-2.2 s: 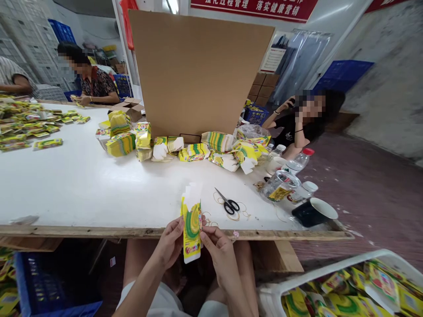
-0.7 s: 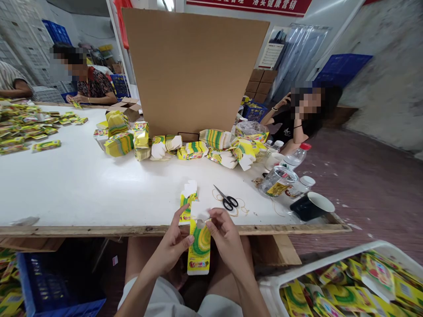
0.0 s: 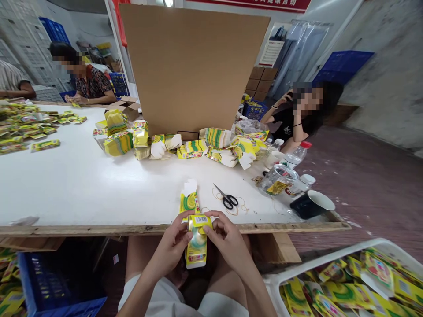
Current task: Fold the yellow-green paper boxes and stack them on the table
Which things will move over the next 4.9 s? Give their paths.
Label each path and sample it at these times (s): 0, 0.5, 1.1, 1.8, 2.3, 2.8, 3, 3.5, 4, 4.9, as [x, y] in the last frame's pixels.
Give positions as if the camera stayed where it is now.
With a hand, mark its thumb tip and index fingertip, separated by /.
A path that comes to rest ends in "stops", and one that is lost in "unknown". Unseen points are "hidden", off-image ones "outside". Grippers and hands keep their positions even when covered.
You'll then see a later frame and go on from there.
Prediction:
yellow-green paper box: [190, 202] [190, 202] [190, 202] [190, 217] [190, 226] [194, 226] [193, 229] [200, 245] [199, 241] hidden
left hand: [194, 231]/[196, 212] [195, 233]/[197, 213] [193, 221]/[193, 207] [181, 209]/[187, 204] [185, 216]/[192, 213] [190, 219]/[186, 206] [190, 224]/[183, 203] [196, 237]/[193, 209] [197, 233]/[201, 217] [194, 220]/[193, 206]
right hand: [204, 226]/[204, 216] [205, 222]/[203, 217] [268, 241]/[266, 238] [202, 214]/[203, 213] [196, 225]/[197, 223] [196, 227]/[200, 234] [201, 225]/[204, 213] [209, 220]/[207, 219] [206, 227]/[205, 216] [286, 251]/[290, 246]

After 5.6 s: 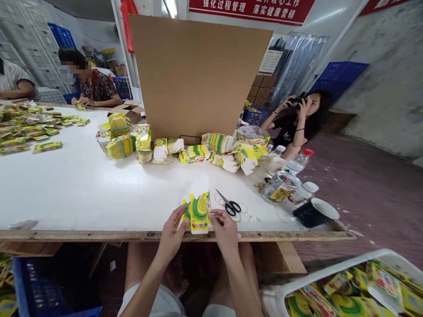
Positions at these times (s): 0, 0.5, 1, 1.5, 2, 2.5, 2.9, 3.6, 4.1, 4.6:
yellow-green paper box: [199, 212] [196, 236] [200, 237] [207, 255] [208, 252] [218, 258] hidden hidden hidden hidden
yellow-green paper box: hidden hidden hidden [193, 209] [193, 209] [193, 209] [193, 209] [199, 215] [197, 234] [201, 239]
left hand: [189, 218]/[189, 206] [190, 223]/[197, 220] [195, 226]/[186, 208] [201, 242]/[198, 214] [203, 241]/[207, 224] [214, 245]/[214, 228] [196, 226]/[197, 215] [188, 215]/[189, 206] [193, 221]/[197, 216] [196, 230]/[189, 209]
right hand: [207, 212]/[208, 214] [202, 234]/[202, 230] [203, 234]/[206, 227] [214, 228]/[214, 227] [209, 238]/[208, 225] [219, 232]/[215, 227] [281, 251]/[279, 246] [207, 215]/[207, 214] [202, 231]/[201, 229] [209, 229]/[211, 215]

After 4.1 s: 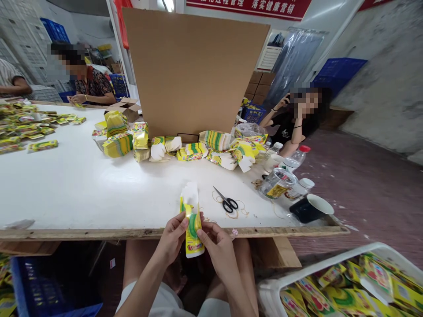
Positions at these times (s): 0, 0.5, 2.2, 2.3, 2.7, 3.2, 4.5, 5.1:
yellow-green paper box: hidden hidden [189, 207] [189, 207] [189, 207] [190, 221] [200, 250] [200, 241]
left hand: [190, 218]/[194, 213] [193, 227]/[186, 206] [192, 224]/[192, 212] [192, 226]/[192, 213] [193, 230]/[193, 215] [181, 211]/[189, 209] [196, 236]/[195, 218] [198, 233]/[201, 217]
right hand: [198, 228]/[198, 226] [205, 225]/[208, 212] [303, 262]/[303, 252] [266, 243]/[264, 238] [197, 211]/[197, 212] [201, 217]/[200, 217] [206, 221]/[205, 228] [207, 227]/[205, 215]

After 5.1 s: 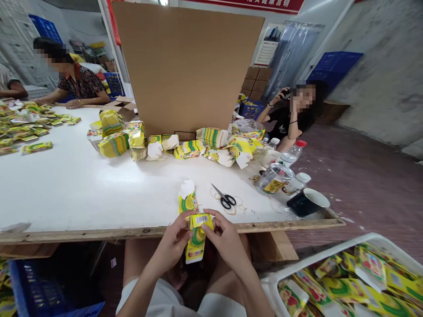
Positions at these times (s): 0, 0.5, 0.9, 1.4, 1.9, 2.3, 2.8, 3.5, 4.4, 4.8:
yellow-green paper box: [197, 238] [205, 243] hidden hidden hidden hidden hidden hidden hidden hidden
yellow-green paper box: [188, 202] [188, 202] [188, 202] [187, 204] [186, 222] [191, 225] [194, 231] [197, 237] hidden hidden
left hand: [195, 230]/[199, 214] [202, 233]/[202, 215] [194, 219]/[195, 209] [191, 223]/[192, 212] [182, 213]/[192, 211] [188, 215]/[192, 211] [191, 224]/[187, 206] [196, 230]/[198, 212] [190, 224]/[192, 212] [192, 224]/[192, 212]
right hand: [204, 224]/[203, 213] [210, 219]/[208, 216] [298, 248]/[298, 242] [196, 204]/[198, 207] [197, 218]/[196, 218] [194, 221]/[196, 225] [202, 219]/[203, 207] [204, 221]/[201, 211] [259, 232]/[260, 229] [197, 205]/[200, 207]

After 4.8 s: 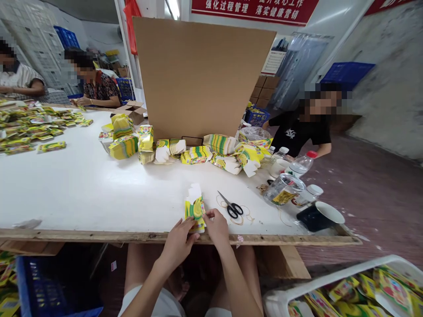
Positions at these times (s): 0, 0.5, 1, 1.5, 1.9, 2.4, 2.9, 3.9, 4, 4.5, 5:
yellow-green paper box: [195, 210] [193, 232] [200, 237] [205, 257] [205, 249] [207, 255] hidden hidden hidden hidden hidden
yellow-green paper box: hidden hidden hidden [194, 210] [194, 210] [194, 210] [194, 210] [195, 211] [195, 210] [195, 239] [198, 245]
left hand: [198, 233]/[198, 219] [187, 222]/[197, 222] [195, 224]/[193, 213] [199, 242]/[198, 223] [201, 238]/[203, 221] [203, 241]/[204, 222] [194, 227]/[196, 218] [196, 232]/[199, 227] [196, 230]/[197, 221] [189, 225]/[199, 220] [191, 232]/[198, 224]
right hand: [203, 213]/[206, 215] [202, 229]/[202, 231] [201, 233]/[204, 240] [211, 227]/[210, 229] [214, 227]/[209, 222] [210, 230]/[207, 223] [287, 251]/[285, 247] [203, 215]/[204, 213] [204, 212]/[205, 211] [201, 228]/[199, 228] [200, 234]/[200, 229]

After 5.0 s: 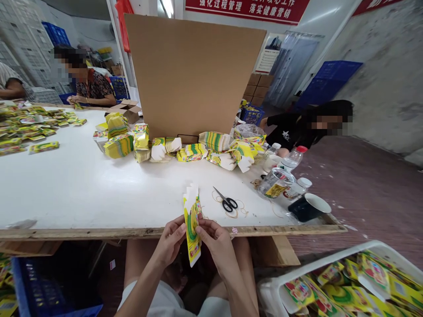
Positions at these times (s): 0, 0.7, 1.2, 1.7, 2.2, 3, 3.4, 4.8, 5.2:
yellow-green paper box: [192, 233] [196, 232] [201, 241] [203, 241] [206, 245] hidden hidden hidden hidden
yellow-green paper box: hidden hidden hidden [193, 205] [193, 205] [193, 205] [192, 205] [190, 219] [193, 226]
left hand: [187, 224]/[194, 217] [189, 220]/[194, 215] [196, 233]/[194, 214] [198, 235]/[198, 217] [202, 236]/[201, 216] [191, 221]/[195, 217] [192, 222]/[196, 221] [183, 209]/[193, 208] [187, 218]/[196, 211]
right hand: [195, 226]/[196, 222] [198, 225]/[199, 228] [208, 226]/[207, 215] [217, 223]/[209, 221] [209, 228]/[207, 221] [246, 228]/[245, 226] [201, 211]/[199, 210] [200, 212]/[198, 221] [198, 222]/[199, 222]

